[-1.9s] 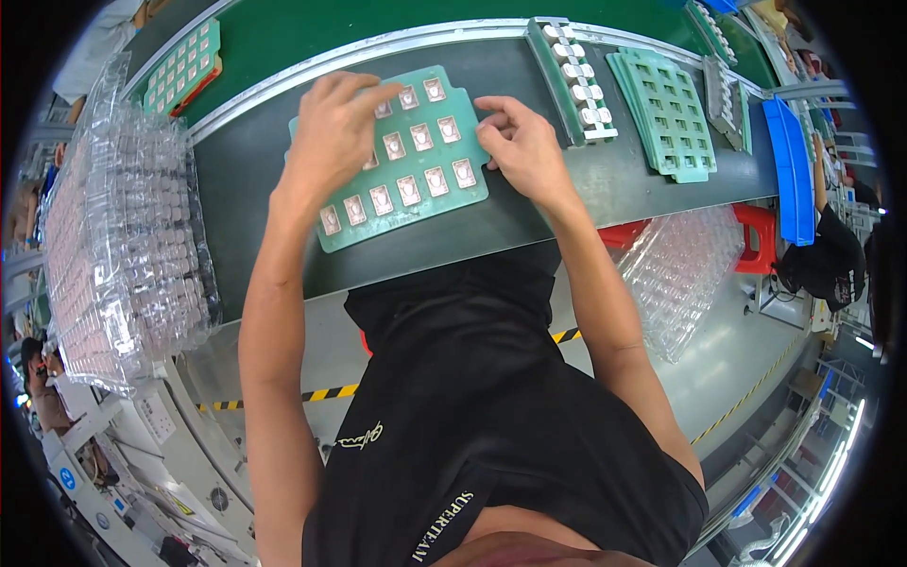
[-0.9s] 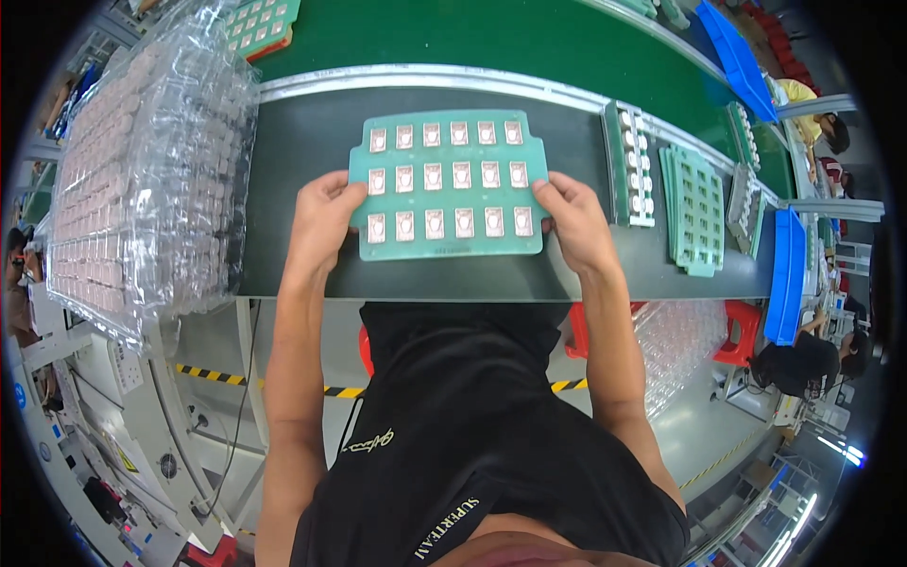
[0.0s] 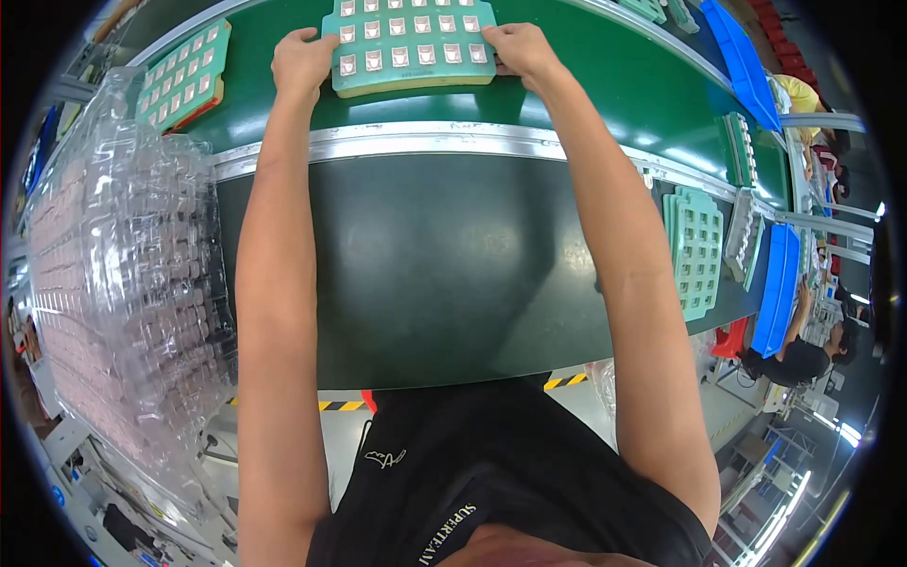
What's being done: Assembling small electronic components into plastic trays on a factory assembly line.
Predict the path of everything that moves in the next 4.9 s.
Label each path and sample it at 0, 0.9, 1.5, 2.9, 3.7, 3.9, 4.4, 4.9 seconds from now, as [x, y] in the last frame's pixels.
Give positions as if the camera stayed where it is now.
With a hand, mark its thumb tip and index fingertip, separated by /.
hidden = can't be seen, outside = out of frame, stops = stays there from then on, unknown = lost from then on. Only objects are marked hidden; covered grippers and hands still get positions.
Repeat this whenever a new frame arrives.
green tray filled with components: [411, 37] [355, 38] stops
metal fixture with white components: [740, 150] [740, 150] [740, 150] [740, 150] [704, 121] [723, 141] [712, 100] [498, 162]
left hand: [338, 38]/[321, 37] [338, 179]/[338, 149] [338, 177]/[339, 145] [371, 205]/[374, 176] [351, 227]/[355, 198] [371, 214]/[374, 189] [371, 216]/[375, 189] [425, 185]/[431, 162]
right hand: [483, 29]/[482, 41] [664, 290]/[655, 273] [627, 304]/[622, 289] [628, 207]/[673, 171] [697, 133]/[719, 130] [718, 144]/[731, 139] [709, 116]/[716, 117] [505, 201]/[535, 165]

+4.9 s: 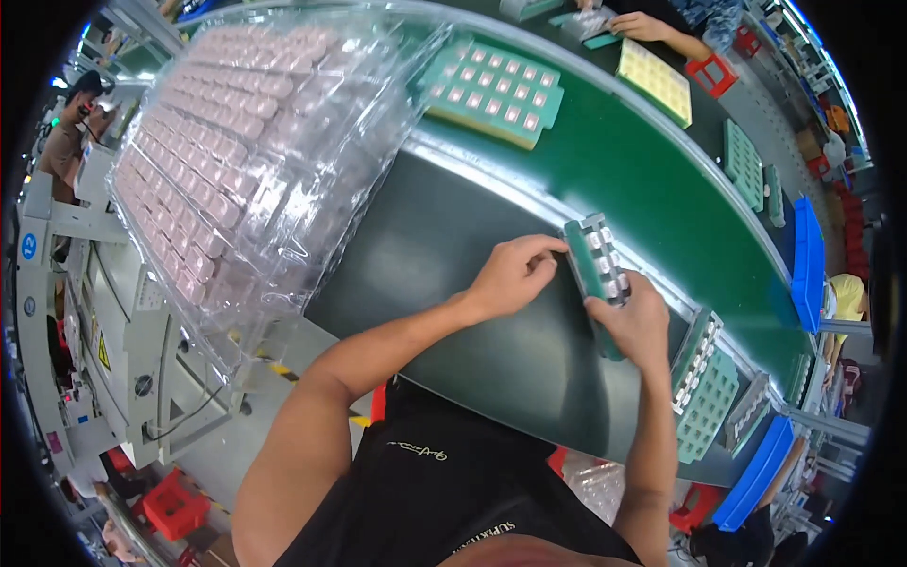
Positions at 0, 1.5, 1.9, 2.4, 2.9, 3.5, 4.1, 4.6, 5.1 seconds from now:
metal fixture with white components: [604, 272] [560, 300] [563, 301] [562, 301] [564, 302] [574, 322] stops
green plastic strip: hidden hidden hidden hidden hidden [486, 251] [572, 283] [667, 393] [657, 383]
green plastic strip: hidden hidden hidden hidden [565, 292] [612, 293] [578, 282] [669, 392] [659, 382]
left hand: [546, 261]/[557, 247] [543, 279]/[536, 255] [546, 271]/[537, 253] [553, 275]/[538, 261] [555, 276]/[539, 260] [507, 244]/[510, 231] [593, 319]/[600, 293] [459, 220]/[462, 197] [461, 221]/[466, 199]
right hand: [593, 302]/[622, 287] [570, 313]/[568, 291] [575, 301]/[569, 289] [572, 303]/[571, 295] [572, 309]/[571, 303] [621, 309]/[615, 295] [598, 363]/[628, 331] [676, 428]/[688, 427] [646, 424]/[659, 423]

